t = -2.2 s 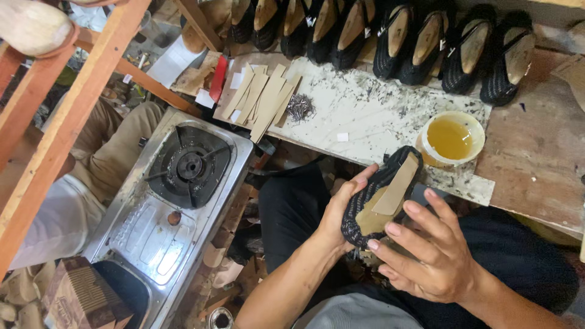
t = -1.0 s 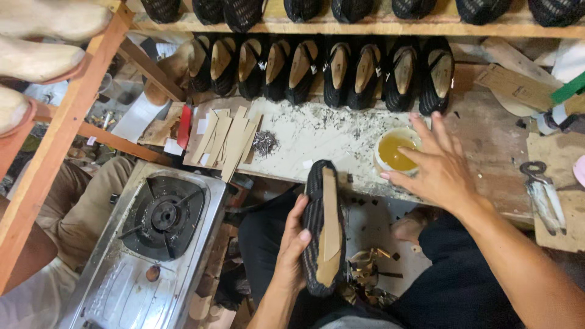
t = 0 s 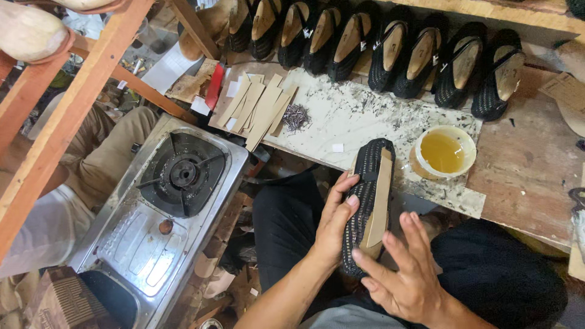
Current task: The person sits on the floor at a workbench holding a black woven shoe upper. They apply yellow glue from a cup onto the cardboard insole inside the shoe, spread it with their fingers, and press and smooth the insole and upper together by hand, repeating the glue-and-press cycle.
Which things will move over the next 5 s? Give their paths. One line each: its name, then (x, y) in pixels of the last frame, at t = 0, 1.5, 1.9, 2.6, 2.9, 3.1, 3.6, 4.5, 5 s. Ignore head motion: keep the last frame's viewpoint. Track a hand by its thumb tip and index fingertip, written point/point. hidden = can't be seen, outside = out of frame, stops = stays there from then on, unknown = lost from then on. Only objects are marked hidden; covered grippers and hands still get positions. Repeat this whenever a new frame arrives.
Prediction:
black woven shoe on a wooden last: (368, 207) (360, 219) (388, 210) (382, 213) (385, 219) (385, 219) (375, 212) (383, 236) (391, 247)
left hand: (353, 201)/(359, 179) (346, 206)/(353, 185) (372, 198)/(378, 179) (367, 209)/(373, 185) (370, 216)/(377, 193) (370, 214)/(377, 192) (361, 201)/(365, 182) (367, 221)/(377, 202) (379, 232)/(388, 211)
right hand: (364, 281)/(355, 257) (442, 172)/(450, 177) (397, 217)/(398, 178) (391, 239)/(382, 220) (402, 220)/(398, 202) (399, 221)/(395, 201) (377, 256)/(373, 237) (427, 230)/(416, 203) (413, 248)/(407, 227)

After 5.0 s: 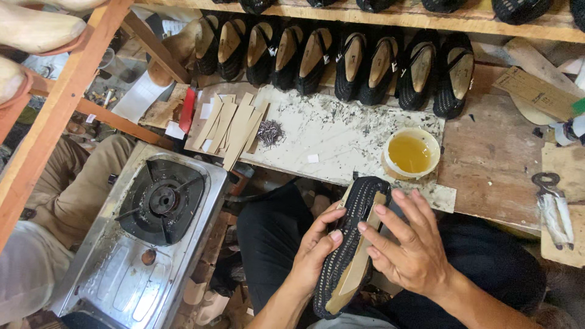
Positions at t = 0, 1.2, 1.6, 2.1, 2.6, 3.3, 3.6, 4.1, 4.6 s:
black woven shoe on a wooden last: (351, 247) (343, 254) (351, 250) (344, 253) (329, 257) (339, 252) (339, 255) (342, 258) (346, 250)
left hand: (338, 235)/(346, 213) (326, 242)/(339, 220) (337, 242)/(349, 219) (334, 242)/(343, 221) (309, 242)/(324, 222) (318, 241)/(334, 221) (319, 245)/(336, 224) (325, 247)/(340, 226) (331, 237)/(342, 217)
right hand: (367, 246)/(360, 227) (420, 172)/(424, 178) (390, 221)/(383, 192) (372, 234)/(366, 212) (403, 184)/(415, 176) (382, 224)/(371, 196) (392, 231)/(376, 210) (388, 239)/(374, 219) (363, 243)/(354, 222)

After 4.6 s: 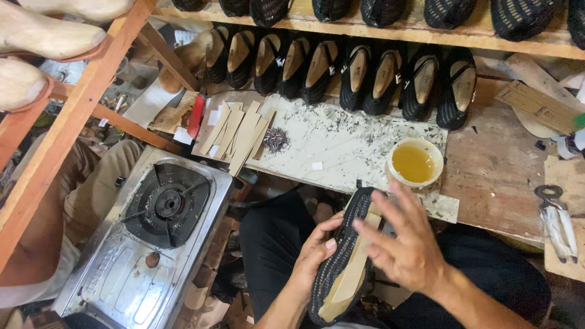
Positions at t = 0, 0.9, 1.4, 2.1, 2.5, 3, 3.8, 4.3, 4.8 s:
black woven shoe on a wooden last: (346, 256) (337, 255) (356, 263) (356, 250) (346, 250) (355, 233) (297, 324) (283, 227) (301, 227)
left hand: (331, 242)/(343, 224) (317, 243)/(333, 215) (334, 252)/(349, 222) (334, 236)/(355, 212) (321, 242)/(339, 211) (334, 229)/(344, 197) (270, 321)/(294, 277) (269, 252)/(279, 224) (275, 227)/(291, 195)
right hand: (363, 248)/(354, 227) (398, 193)/(410, 174) (427, 204)/(425, 206) (416, 239)/(414, 229) (424, 188)/(433, 174) (424, 191)/(434, 187) (368, 295)/(372, 275) unknown

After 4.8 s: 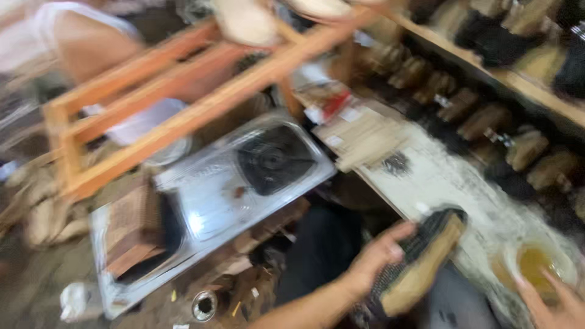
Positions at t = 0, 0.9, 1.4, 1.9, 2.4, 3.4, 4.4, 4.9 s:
black woven shoe on a wooden last: (419, 263) (479, 271) (471, 281) (468, 283) (482, 289) (465, 283) outside (489, 274)
left hand: (398, 247)/(417, 229) (460, 256)/(476, 237) (460, 263)/(472, 244) (451, 265)/(469, 247) (464, 269)/(481, 251) (447, 267)/(467, 247) (490, 279)/(514, 291) (487, 250)/(496, 249)

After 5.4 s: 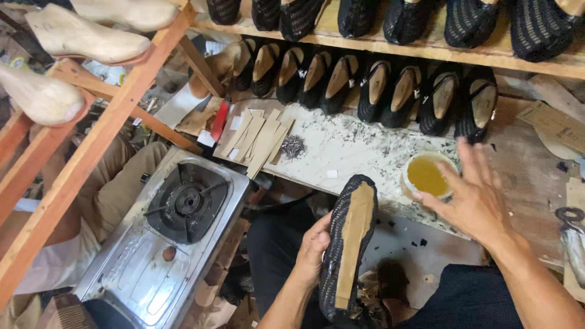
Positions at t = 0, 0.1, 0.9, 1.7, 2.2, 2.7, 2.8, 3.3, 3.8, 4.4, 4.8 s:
black woven shoe on a wooden last: (348, 247) (352, 247) (379, 249) (360, 226) (403, 206) (553, 136) (563, 127) (579, 118) (570, 122) stops
black woven shoe on a wooden last: (477, 105) (477, 105) (477, 105) (477, 105) (477, 105) (477, 105) (477, 105) (477, 105) (477, 105) (506, 111) (419, 196)
left hand: (325, 233)/(347, 209) (330, 234)/(351, 211) (362, 228)/(376, 213) (337, 213)/(342, 193) (390, 216)/(388, 180) (372, 228)/(379, 198) (368, 230)/(377, 201) (357, 220)/(373, 199) (357, 214)/(374, 196) (351, 221)/(366, 198) (388, 244)/(378, 191)
right hand: (418, 200)/(434, 174) (417, 203)/(433, 177) (379, 283)/(367, 261) (386, 292)/(399, 236) (465, 263)/(484, 227) outside outside outside outside (549, 81)/outside (508, 218)/(489, 180)

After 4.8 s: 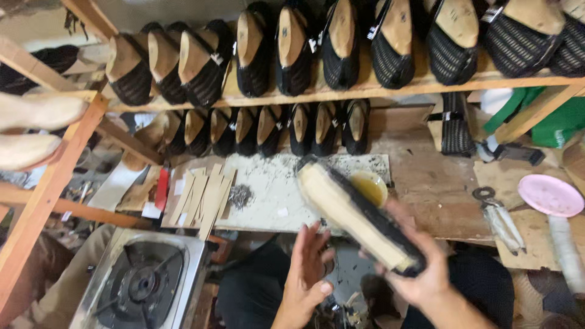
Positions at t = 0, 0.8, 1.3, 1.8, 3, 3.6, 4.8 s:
black woven shoe on a wooden last: (359, 216) (301, 302) (341, 283) (334, 282) (335, 257) (316, 268) (338, 261)
left hand: (321, 280)/(309, 231) (270, 285)/(291, 265) (309, 269)/(318, 244) (299, 261)/(316, 252) (304, 270)/(307, 241) (287, 275)/(298, 250) (302, 263)/(312, 243)
right hand: (404, 228)/(386, 199) (364, 228)/(377, 225) outside/(318, 312) (346, 308)/(332, 293) (326, 321)/(311, 298) (342, 226)/(351, 197) outside/(306, 319)

